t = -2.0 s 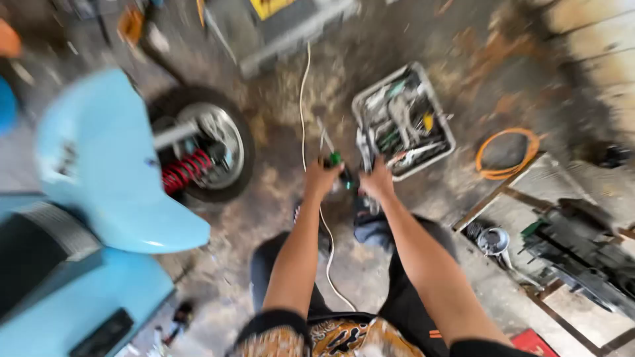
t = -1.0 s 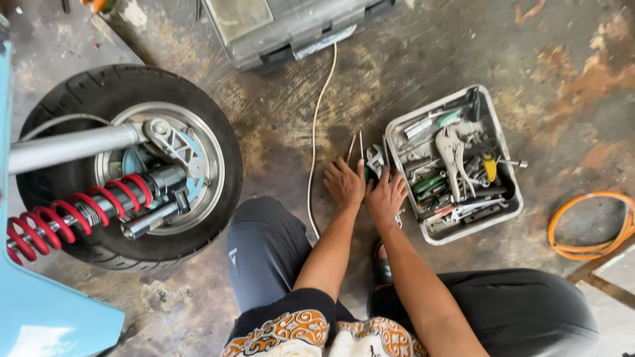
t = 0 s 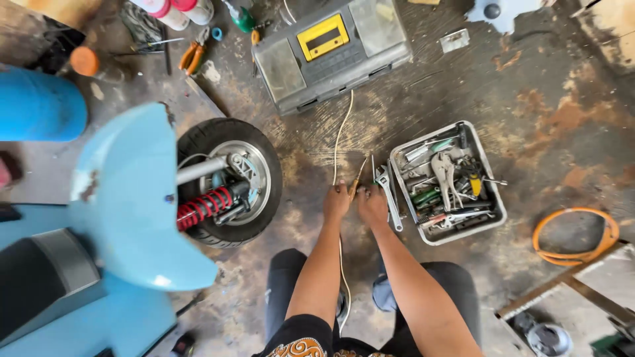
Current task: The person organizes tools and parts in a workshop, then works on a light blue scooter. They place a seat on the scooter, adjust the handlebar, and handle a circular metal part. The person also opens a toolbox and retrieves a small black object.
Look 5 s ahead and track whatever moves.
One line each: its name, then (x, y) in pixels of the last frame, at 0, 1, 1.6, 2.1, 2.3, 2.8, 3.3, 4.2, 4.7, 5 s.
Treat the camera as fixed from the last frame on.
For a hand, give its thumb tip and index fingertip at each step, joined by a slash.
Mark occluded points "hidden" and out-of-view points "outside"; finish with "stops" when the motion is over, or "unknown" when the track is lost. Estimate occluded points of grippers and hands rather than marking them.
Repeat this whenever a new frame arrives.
gray toolbox with yellow handle: (330, 55) (333, 96) (341, 94) (311, 92) (270, 65) outside outside outside outside outside
left hand: (344, 182)/(344, 192) (290, 106)/(260, 111) (283, 91)/(260, 107) (247, 76)/(226, 95) (194, 48)/(179, 74) outside outside outside outside outside
right hand: (361, 189)/(368, 188) (367, 71)/(395, 63) (377, 45)/(405, 57) (351, 51)/(382, 69) (305, 17)/(343, 35) outside outside outside outside outside

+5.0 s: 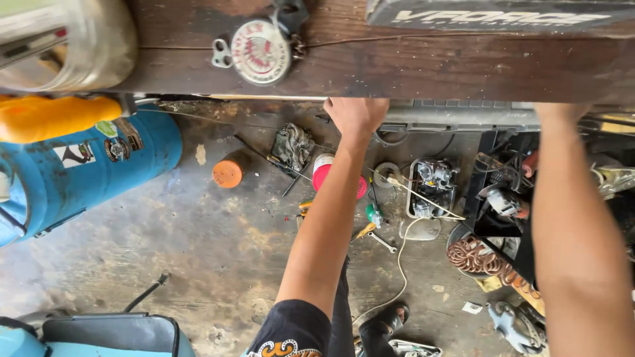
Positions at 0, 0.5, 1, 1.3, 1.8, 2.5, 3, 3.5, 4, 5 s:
gray toolbox with yellow handle: (458, 114) (551, 36) stops
left hand: (391, 84)/(356, 75) (341, 175)/(323, 162) (307, 270)/(311, 264) (313, 305)/(311, 292) outside outside outside outside (568, 307)/(549, 289) (603, 232)/(591, 224)
right hand: (498, 74)/(520, 66) (418, 182)/(441, 170) (338, 287)/(345, 276) (368, 328)/(380, 317) outside outside outside outside outside outside

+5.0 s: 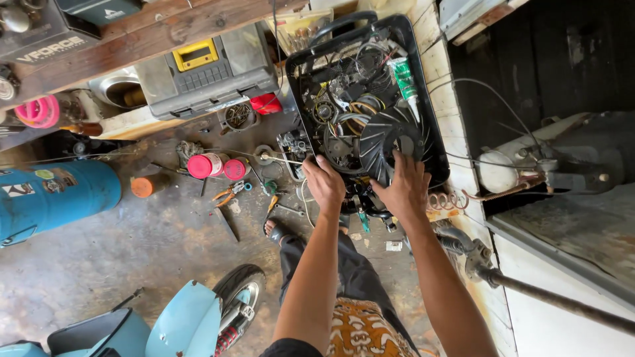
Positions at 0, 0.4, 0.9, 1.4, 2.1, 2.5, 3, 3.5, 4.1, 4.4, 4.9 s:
black finned circular flywheel: (391, 145) (395, 142) (394, 141) (396, 143) (411, 135) (425, 138) (427, 134) (429, 138) (402, 141) (398, 141) (384, 138)
left hand: (320, 160)/(317, 158) (325, 157)/(319, 155) (337, 159)/(318, 157) (328, 159)/(321, 156) (326, 150)/(316, 150) (337, 152)/(316, 148) (329, 152)/(314, 145) (329, 156)/(311, 146) (334, 145)/(316, 144) (334, 146)/(318, 142) (331, 149)/(313, 144)
right hand: (373, 183)/(395, 153) (376, 185)/(399, 151) (377, 186)/(399, 154) (378, 186)/(402, 155) (400, 170)/(427, 144) (416, 174)/(441, 147) (419, 169)/(443, 142) (425, 166)/(447, 139) (378, 171)/(407, 140) (377, 173)/(403, 139) (374, 162)/(400, 138)

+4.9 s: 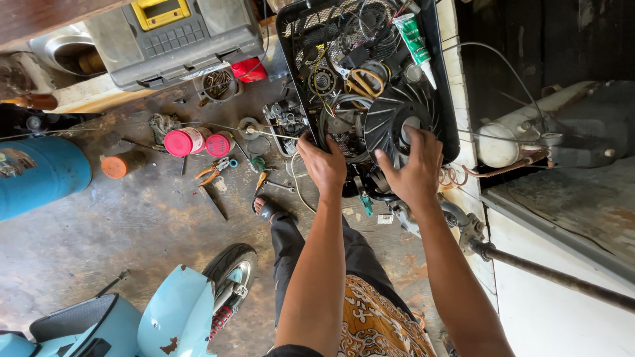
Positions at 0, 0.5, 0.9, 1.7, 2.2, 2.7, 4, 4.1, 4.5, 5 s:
black finned circular flywheel: (401, 124) (382, 128) (382, 128) (382, 128) (382, 128) (382, 128) (383, 133) (382, 127) (383, 82) (391, 88)
small black module with wires: (358, 55) (348, 56) (387, 53) (303, 88) (313, 90) stops
green sealant tube: (414, 43) (414, 43) (414, 43) (414, 43) (414, 43) (406, 58) (431, 84) stops
left hand: (330, 138)/(311, 133) (325, 139)/(308, 136) (324, 138)/(308, 135) (325, 140)/(310, 139) (324, 145)/(307, 142) (325, 151)/(311, 149) (324, 151)/(308, 145) (325, 152)/(308, 146) (326, 148)/(312, 145) (327, 154)/(311, 144)
right hand: (376, 152)/(406, 127) (346, 64)/(357, 56) (383, 72)/(396, 48) (308, 99)/(298, 66) (378, 99)/(385, 76) (386, 81)/(399, 70) (369, 169)/(393, 153) (369, 159)/(394, 145) (377, 82)/(393, 93) (379, 50)/(389, 88)

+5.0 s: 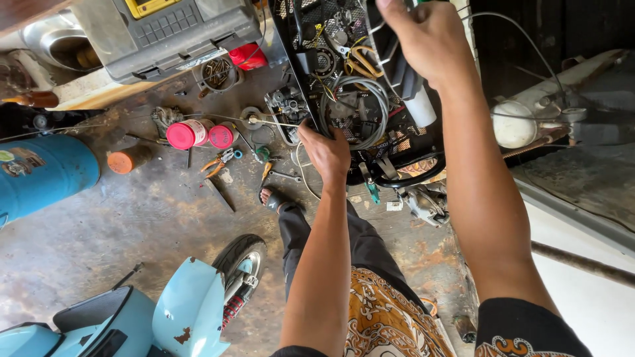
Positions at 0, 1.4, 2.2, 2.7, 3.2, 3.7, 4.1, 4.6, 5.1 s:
black finned circular flywheel: (395, 45) (392, 58) stops
black lanyard with white lettering: (389, 137) (389, 137) (389, 137) (398, 123) (457, 110) (427, 105) stops
small white plastic cup: (421, 109) (421, 109) (421, 109) (421, 109) (421, 109) (446, 117) (452, 97) (462, 99) (462, 99)
left hand: (332, 131)/(314, 120) (310, 119)/(314, 115) (325, 113)/(310, 109) (320, 110)/(310, 107) (322, 110)/(313, 108) (325, 111)/(306, 107) stops
right hand: outside/(396, 47) (383, 93)/(381, 83) (389, 121)/(394, 107) (418, 98)/(421, 94) (492, 56)/(506, 42) (453, 105)/(453, 93) (441, 109)/(456, 94) (410, 117)/(421, 112) (442, 117)/(446, 113)

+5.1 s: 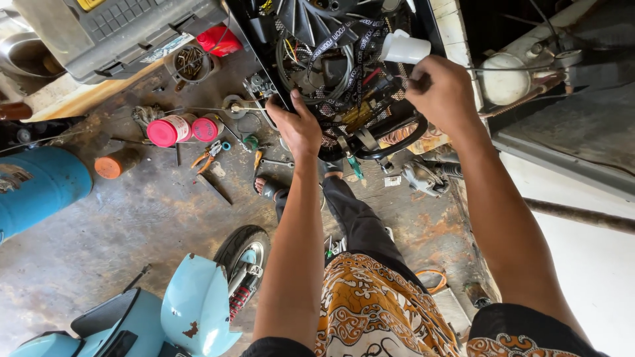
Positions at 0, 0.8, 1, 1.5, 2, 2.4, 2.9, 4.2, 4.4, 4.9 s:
small part with thin red wire: (420, 83) (435, 46) (422, 55) (422, 53) (413, 55) (421, 59) (399, 64) (386, 63) (395, 57) hidden
left hand: (294, 93)/(277, 95) (292, 92)/(275, 94) (291, 92)/(276, 94) (290, 91)/(275, 93) (288, 93)/(272, 94) (286, 94)/(271, 95) (288, 93)/(277, 92) (285, 93)/(275, 92) (285, 94)/(275, 93) (303, 106)/(287, 108)
right hand: (412, 85)/(414, 79) (439, 62)/(444, 57) (426, 71)/(425, 65) (409, 71)/(409, 66) (401, 72)/(401, 71) (405, 69)/(401, 67) (388, 80)/(387, 78) (383, 81)/(386, 86) (393, 71)/(391, 87) (426, 73)/(414, 88)

